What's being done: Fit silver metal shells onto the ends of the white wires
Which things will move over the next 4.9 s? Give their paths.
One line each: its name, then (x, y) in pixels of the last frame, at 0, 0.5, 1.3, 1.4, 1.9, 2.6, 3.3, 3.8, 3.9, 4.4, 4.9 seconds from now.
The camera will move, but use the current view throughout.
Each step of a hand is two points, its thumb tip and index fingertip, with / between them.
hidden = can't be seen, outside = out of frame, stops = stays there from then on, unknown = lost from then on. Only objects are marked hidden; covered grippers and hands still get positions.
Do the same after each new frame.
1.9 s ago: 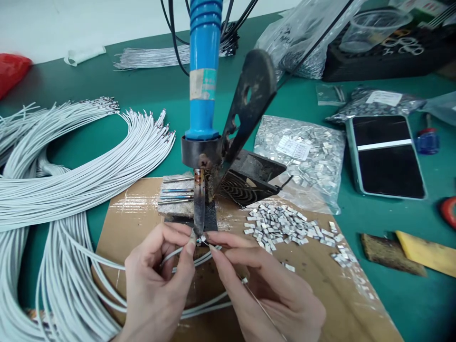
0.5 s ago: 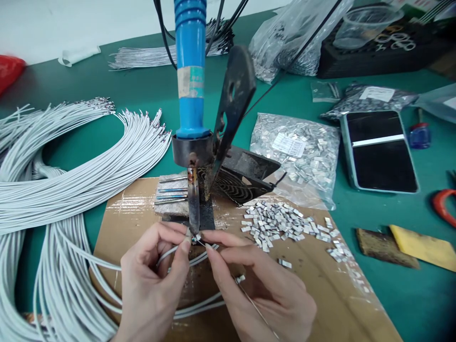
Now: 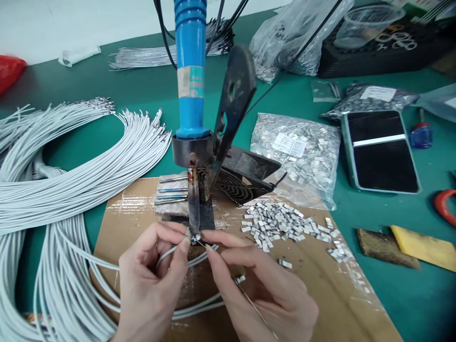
white wire with metal shell: (169, 252) (169, 251) (169, 253) (169, 253) (170, 256) (203, 306) (207, 314) (197, 301) stops
white wire: (104, 263) (104, 263) (104, 263) (104, 263) (104, 263) (104, 263) (104, 263) (155, 295) (155, 299) hidden hidden
thin solder wire: (252, 303) (252, 302) (252, 303) (252, 303) (258, 305) outside outside (403, 338) (393, 334) outside outside
small silver metal shell: hidden hidden hidden hidden hidden (285, 281) (285, 281) (285, 281) (285, 281) (263, 285) (239, 289)
left hand: (186, 235)/(187, 249) (189, 237)/(187, 248) (187, 236)/(187, 249) (188, 236)/(187, 249) (188, 241)/(189, 254) (228, 323)/(206, 323) outside/(216, 341) (160, 267)/(158, 271) (159, 270)/(157, 276) outside (208, 303)/(200, 311)
right hand: (212, 252)/(212, 268) (212, 250)/(211, 265) (212, 250)/(210, 263) (213, 249)/(211, 263) (221, 247)/(221, 259) (224, 281)/(227, 312) (240, 295)/(235, 318) (419, 297)/(326, 283) (408, 297)/(316, 283) (278, 276)/(278, 279) (239, 290)/(235, 287)

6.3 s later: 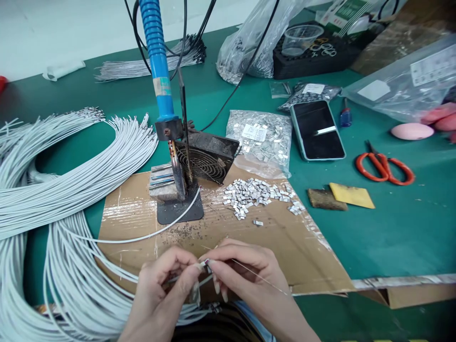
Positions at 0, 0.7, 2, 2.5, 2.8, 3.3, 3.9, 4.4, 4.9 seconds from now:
white wire: (178, 276) (185, 271) hidden hidden hidden (158, 275) (152, 267) (157, 260) (158, 259)
thin solder wire: (255, 274) (257, 271) hidden hidden hidden (236, 281) (250, 268) (243, 267) (242, 266)
small silver metal shell: (207, 265) (212, 262) hidden hidden hidden (196, 250) (191, 247) stops
left hand: (200, 258)/(199, 279) (198, 264)/(204, 277) (217, 263)/(218, 264) unknown

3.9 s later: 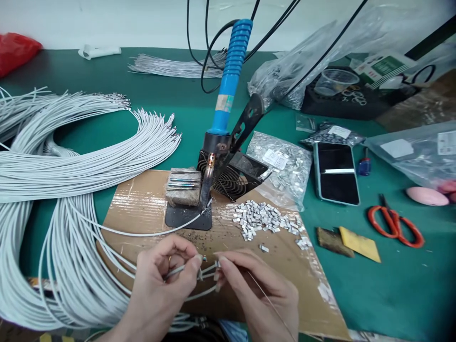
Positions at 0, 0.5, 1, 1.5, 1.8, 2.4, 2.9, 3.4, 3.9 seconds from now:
white wire: (175, 272) (177, 269) (177, 268) (178, 268) (178, 268) (180, 268) (182, 266) (184, 263) (183, 245)
thin solder wire: (265, 295) (257, 293) (256, 291) (252, 296) (246, 284) (260, 288) (261, 287) (259, 286) (268, 291)
small silver metal shell: (204, 258) (206, 259) (206, 259) (206, 259) (205, 257) (209, 256) (210, 258) (211, 256) (208, 238)
left hand: (208, 258)/(197, 265) (208, 256)/(196, 267) (210, 256)/(197, 267) (209, 257)/(197, 266) (209, 257)/(197, 265) (212, 262)/(199, 267) (212, 262)/(202, 268) (212, 259)/(204, 264) (203, 240)/(199, 246)
right hand: (219, 258)/(215, 259) (210, 261)/(205, 261) (210, 260)/(206, 260) (216, 264)/(207, 259) (223, 260)/(217, 258) (215, 253)/(211, 261) (214, 255)/(208, 255) (217, 252)/(211, 257) (240, 243)/(238, 266)

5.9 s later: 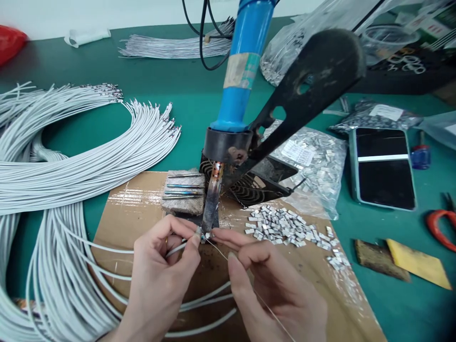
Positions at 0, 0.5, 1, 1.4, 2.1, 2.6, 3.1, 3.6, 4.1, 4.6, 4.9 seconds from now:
left hand: (205, 238)/(198, 246) (200, 235)/(194, 244) (203, 236)/(195, 241) (201, 230)/(194, 239) (199, 229)/(194, 238) (204, 234)/(195, 240) (203, 233)/(197, 239) (200, 234)/(194, 240) (204, 235)/(196, 242) stops
right hand: (231, 252)/(234, 276) (230, 248)/(232, 269) (234, 247)/(234, 271) (232, 248)/(232, 271) (231, 249)/(232, 271) (232, 248)/(233, 271) (230, 248)/(231, 270) (228, 247)/(231, 271) (227, 247)/(231, 269) (226, 247)/(228, 268) (225, 245)/(228, 267)

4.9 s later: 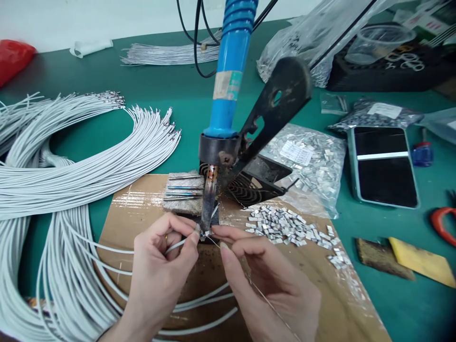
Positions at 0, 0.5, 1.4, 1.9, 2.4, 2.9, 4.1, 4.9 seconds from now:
left hand: (204, 236)/(196, 242) (204, 234)/(196, 241) (199, 236)/(196, 242) (199, 236)/(195, 243) (199, 237)/(195, 242) (201, 236)/(194, 243) (201, 235)/(198, 245) (193, 232)/(195, 244)

